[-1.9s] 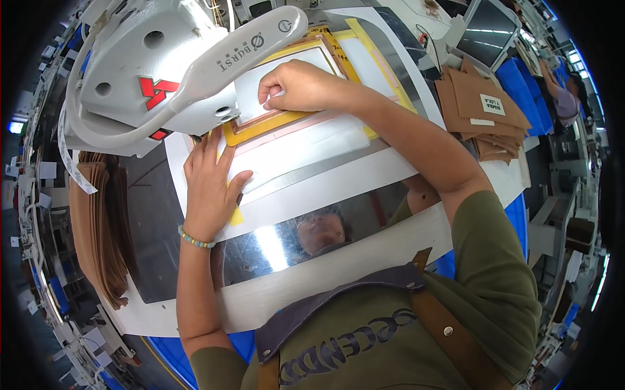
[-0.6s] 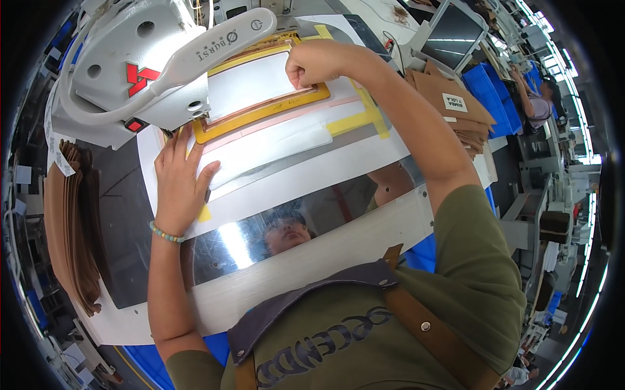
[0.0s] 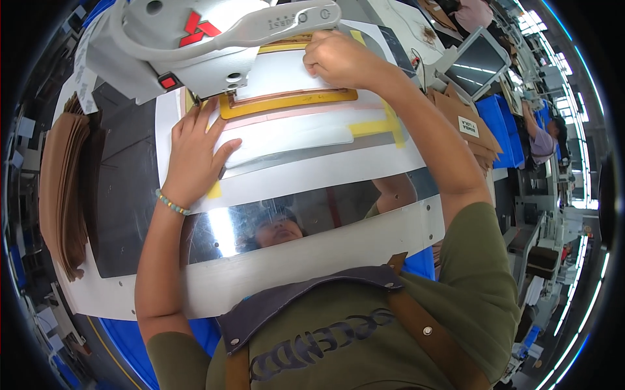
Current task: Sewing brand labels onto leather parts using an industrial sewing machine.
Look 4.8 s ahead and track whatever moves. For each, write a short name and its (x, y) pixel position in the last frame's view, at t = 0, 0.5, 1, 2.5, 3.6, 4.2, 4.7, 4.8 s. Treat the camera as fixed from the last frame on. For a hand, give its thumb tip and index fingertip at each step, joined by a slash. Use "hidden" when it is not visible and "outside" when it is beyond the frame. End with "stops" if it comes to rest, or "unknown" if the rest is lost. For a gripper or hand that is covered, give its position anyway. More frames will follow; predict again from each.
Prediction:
large brown leather panel: (53, 185) (53, 185) (52, 184) (160, 130) (291, 77) (283, 74) (278, 73) (276, 73)
thin white backing strip: (280, 75) (270, 83) (283, 78) (282, 74) hidden hidden hidden hidden
left hand: (233, 142)/(222, 113) (204, 137)/(188, 107) (65, 167)/(63, 164) (119, 192)/(120, 176) (194, 147)/(198, 114) (194, 152)/(198, 121) (197, 148)/(186, 107) (201, 151)/(193, 112)
right hand: (312, 67)/(314, 73) (276, 83)/(258, 76) (326, 72)/(314, 71) (258, 134)/(255, 131) (368, 119)/(370, 97) (365, 122)/(365, 94) stops

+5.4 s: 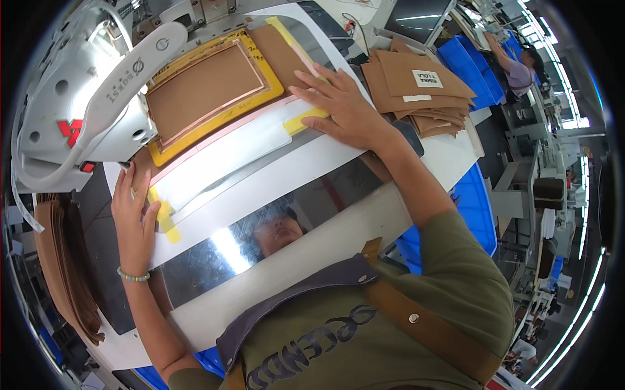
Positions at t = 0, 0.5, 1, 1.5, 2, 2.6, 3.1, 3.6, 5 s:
small brown piece with brand label: (420, 75) (420, 75) (412, 77) (206, 81) (196, 99) (198, 92) (209, 89) (201, 88) (220, 128)
left hand: (152, 203)/(146, 171) (150, 203)/(143, 172) (145, 207)/(137, 174) (141, 164)/(142, 146) (156, 143)/(162, 120) (118, 150)/(115, 134) (153, 125)/(156, 105) (140, 114)/(146, 93) (140, 187)/(144, 171)
right hand: (304, 121)/(295, 87) (305, 115)/(299, 87) (417, 73)/(423, 72) (213, 70)/(209, 67) (199, 99)/(193, 98) (183, 137)/(162, 148) (190, 133)/(170, 145) (190, 127)/(171, 140) (187, 134)/(173, 141)

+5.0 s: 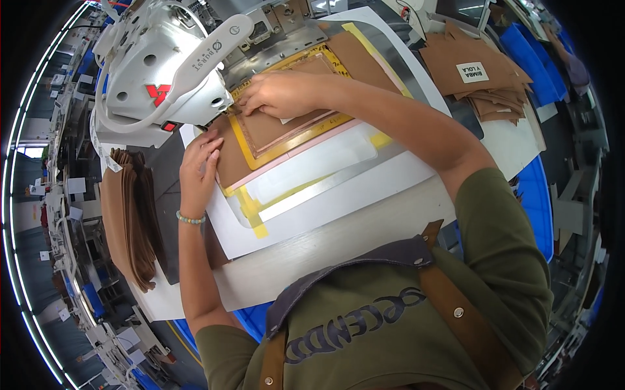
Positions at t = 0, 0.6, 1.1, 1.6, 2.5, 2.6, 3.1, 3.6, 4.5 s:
small brown piece with brand label: (291, 103) (297, 109) (300, 109) (296, 110) (260, 128) (257, 129) (237, 144) (227, 148) (212, 117)
left hand: (215, 152)/(219, 139) (258, 153)/(267, 132) (279, 146)/(281, 115) (284, 143)/(280, 115) (282, 143)/(276, 117) (281, 143)/(275, 118) (260, 139)/(260, 118) (234, 160)/(235, 139) (255, 182)/(259, 153)
right hand: (261, 109)/(247, 115) (340, 92)/(326, 84) (344, 93)/(329, 83) (343, 92)/(322, 80) (306, 111)/(289, 101) (303, 111)/(286, 102) (285, 119)/(267, 113) (315, 120)/(297, 114) (295, 131)/(272, 126)

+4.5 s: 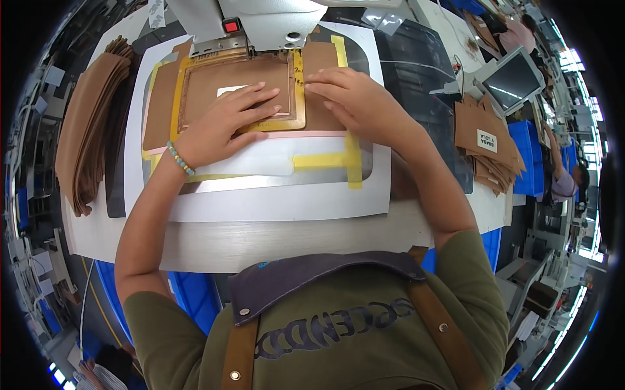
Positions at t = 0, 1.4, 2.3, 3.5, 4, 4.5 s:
large brown leather panel: (239, 92) (239, 92) (239, 92) (255, 68) (206, 82) (112, 254)
small brown piece with brand label: (237, 92) (237, 92) (237, 92) (247, 65) (221, 65) (117, 254)
left hand: (259, 136)/(279, 109) (233, 74)/(242, 60) (184, 82)/(182, 64) (161, 98)/(161, 82) (139, 76)/(132, 59) (110, 305)/(92, 302)
right hand: (328, 107)/(310, 90) (359, 92)/(348, 85) (290, 123)/(268, 106) (326, 108)/(326, 100) (329, 103)/(324, 98) (332, 90)/(326, 86)

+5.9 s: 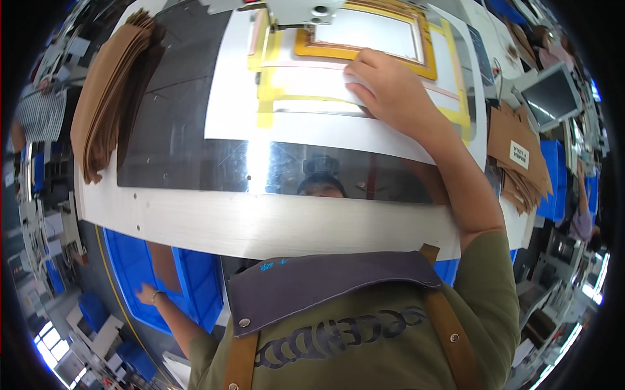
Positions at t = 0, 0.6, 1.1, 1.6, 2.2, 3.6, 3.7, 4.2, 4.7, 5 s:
large brown leather panel: (164, 268) (167, 252) (167, 252) hidden hidden hidden hidden hidden hidden hidden
thin white backing strip: hidden hidden (77, 207) (349, 53) (377, 94) (339, 34) (357, 33) (373, 39) stops
left hand: (140, 277)/(137, 283) (148, 227)/(145, 224) (82, 216)/(78, 211) (327, 53)/(336, 50) (343, 87)/(345, 82) (302, 87)/(301, 54) (303, 86)/(302, 53) stops
right hand: (354, 85)/(356, 76) (353, 96)/(348, 80) (364, 87)/(364, 86) (383, 62)/(379, 52) (415, 94)/(409, 80) (356, 42)/(354, 39) (381, 34)/(379, 32) (425, 61)/(423, 63) (424, 65)/(421, 66) (428, 51)/(420, 52)

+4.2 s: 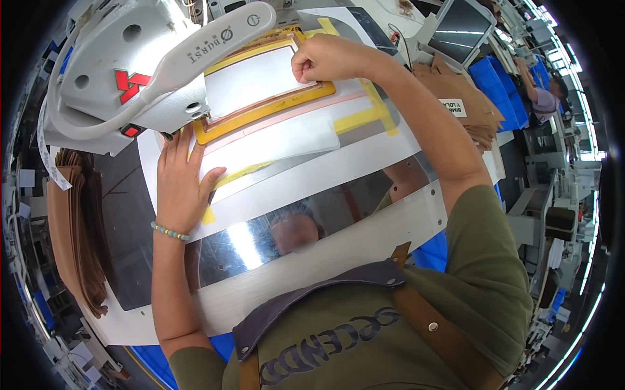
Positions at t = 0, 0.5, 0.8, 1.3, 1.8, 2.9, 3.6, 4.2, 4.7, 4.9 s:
large brown leather panel: (61, 234) (61, 234) (61, 234) (61, 234) (61, 234) (77, 229) (129, 204) (215, 112) (259, 86) (259, 85)
thin white backing strip: (254, 85) (253, 83) (256, 86) (247, 86) (242, 96) (253, 85) (252, 84) hidden hidden hidden
left hand: (219, 167)/(199, 132) (217, 167)/(199, 134) (216, 165)/(198, 132) (222, 164)/(202, 136) (200, 166)/(183, 140) (103, 200)/(102, 191) (141, 283)/(137, 275) (156, 186)/(159, 163) (178, 176)/(182, 149) (182, 177)/(182, 148)
right hand: (308, 78)/(307, 81) (309, 82)/(307, 84) (306, 67)/(300, 72) (282, 64)/(278, 72) (251, 90)/(232, 88) (287, 73)/(274, 74) (198, 172)/(197, 173) (323, 111)/(320, 111) (353, 108)/(351, 91) (350, 115)/(350, 87)

